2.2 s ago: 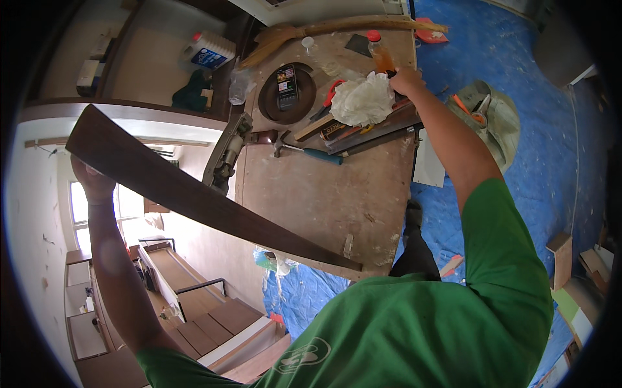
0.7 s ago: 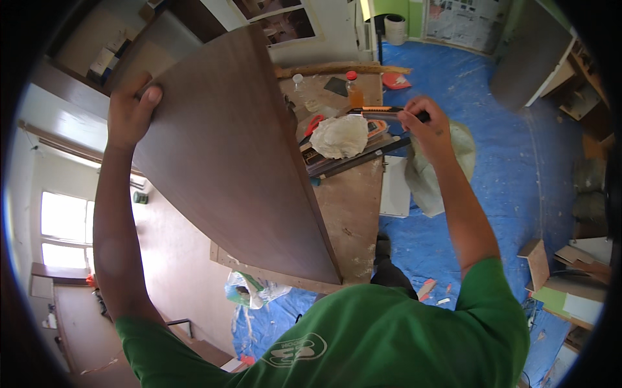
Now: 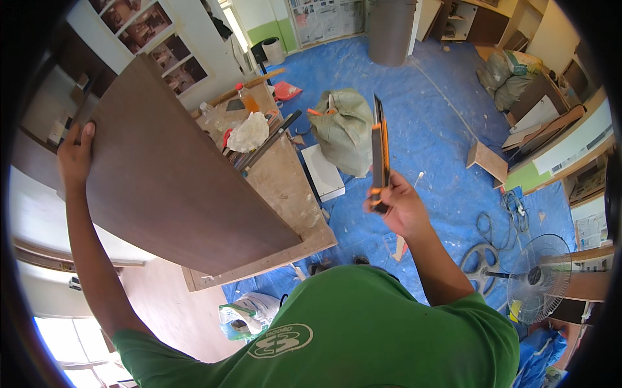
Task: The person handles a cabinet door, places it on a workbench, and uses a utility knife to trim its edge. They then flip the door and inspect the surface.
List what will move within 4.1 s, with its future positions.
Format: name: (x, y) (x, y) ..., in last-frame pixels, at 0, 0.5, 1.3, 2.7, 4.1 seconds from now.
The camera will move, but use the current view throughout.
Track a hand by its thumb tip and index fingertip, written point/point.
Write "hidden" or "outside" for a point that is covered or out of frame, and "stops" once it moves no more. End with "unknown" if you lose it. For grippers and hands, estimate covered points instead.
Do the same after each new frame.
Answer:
dark brown wooden cabinet door: (173, 179) (165, 200) (168, 195) (188, 174) (174, 184)
black and orange utility knife: (380, 155) (408, 185) (426, 187) (352, 256) (311, 259)
left hand: (91, 123)/(83, 130) (77, 144)/(71, 143) (78, 142)/(72, 146) (116, 118)/(108, 85) (109, 121)/(102, 87)
right hand: (388, 190)/(377, 174) (422, 214)/(400, 196) (450, 206)/(421, 210) (356, 267)/(354, 261) (314, 269)/(317, 266)

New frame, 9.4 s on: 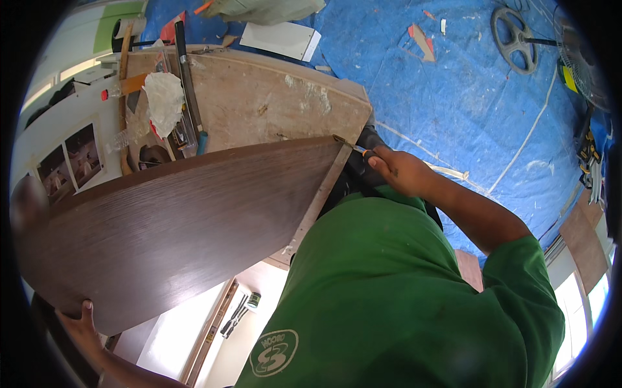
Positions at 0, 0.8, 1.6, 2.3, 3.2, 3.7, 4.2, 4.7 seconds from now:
left hand: (82, 299)/(59, 294) (88, 315)/(61, 312) (84, 296)/(58, 292) stops

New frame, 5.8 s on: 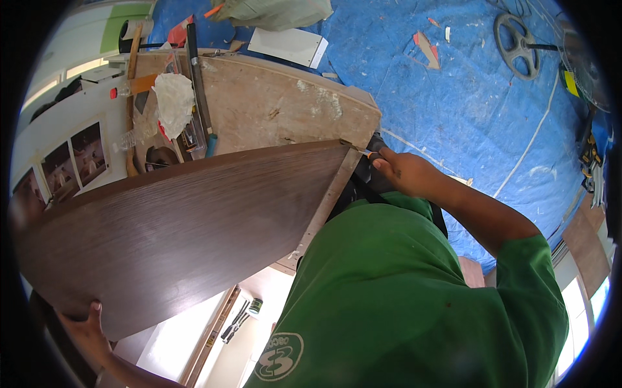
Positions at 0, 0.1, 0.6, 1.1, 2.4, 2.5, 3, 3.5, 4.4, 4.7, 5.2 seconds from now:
dark brown wooden cabinet door: (183, 234) (182, 234) (181, 233) (182, 231) (182, 238) (182, 236) (173, 223) (173, 235) (184, 239) (187, 240) (189, 242)
black and orange utility knife: (372, 155) (373, 156) (383, 161) (378, 158) (382, 163) (382, 163) (378, 160) (378, 161) (371, 158) (372, 158) (382, 164)
left hand: (87, 300)/(58, 300) (87, 300)/(58, 300) (89, 298)/(59, 294) (89, 294)/(60, 293) (97, 294)/(71, 286) (96, 290)/(70, 283) (78, 278)/(55, 269) (71, 303)/(54, 295) (77, 316)/(56, 313) stops

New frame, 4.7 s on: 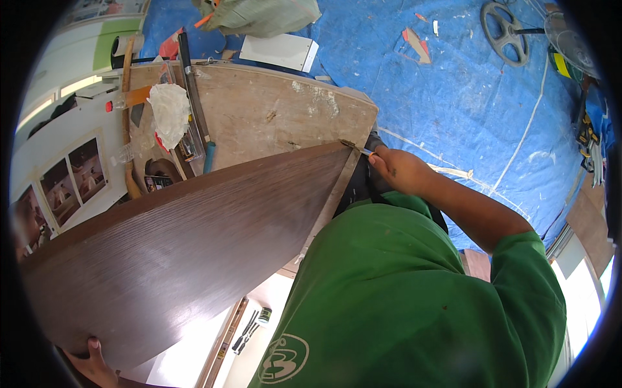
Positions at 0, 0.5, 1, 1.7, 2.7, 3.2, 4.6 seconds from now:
black and orange utility knife: (372, 154) (382, 159) (394, 164) (375, 155) (377, 156) (377, 156) (407, 155)
left hand: (84, 335)/(62, 329) (85, 335)/(63, 328) (83, 330)/(62, 325) (84, 335)/(62, 331) (84, 330)/(62, 327) (85, 331)/(61, 330) (103, 328)/(76, 325)
right hand: (372, 160)/(382, 163) (384, 165)/(391, 167) (392, 167)/(399, 173) (375, 160)/(385, 163) (377, 160)/(388, 165) (377, 161)/(388, 165) (404, 162)/(410, 164)

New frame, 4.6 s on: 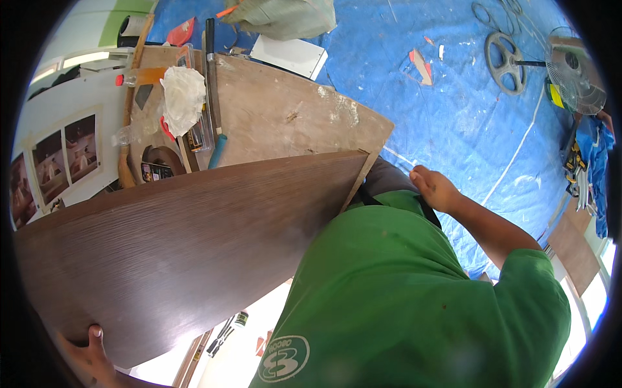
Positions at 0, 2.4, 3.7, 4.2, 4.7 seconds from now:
dark brown wooden cabinet door: (190, 247) (217, 383) (352, 283) (363, 298) (367, 296)
black and orange utility knife: (413, 169) (352, 123) (261, 186) (241, 213) (246, 217)
right hand: (411, 175)/(414, 178) (329, 99)/(322, 110) (247, 203)/(249, 194) (245, 216)/(245, 209) (251, 218)/(247, 208)

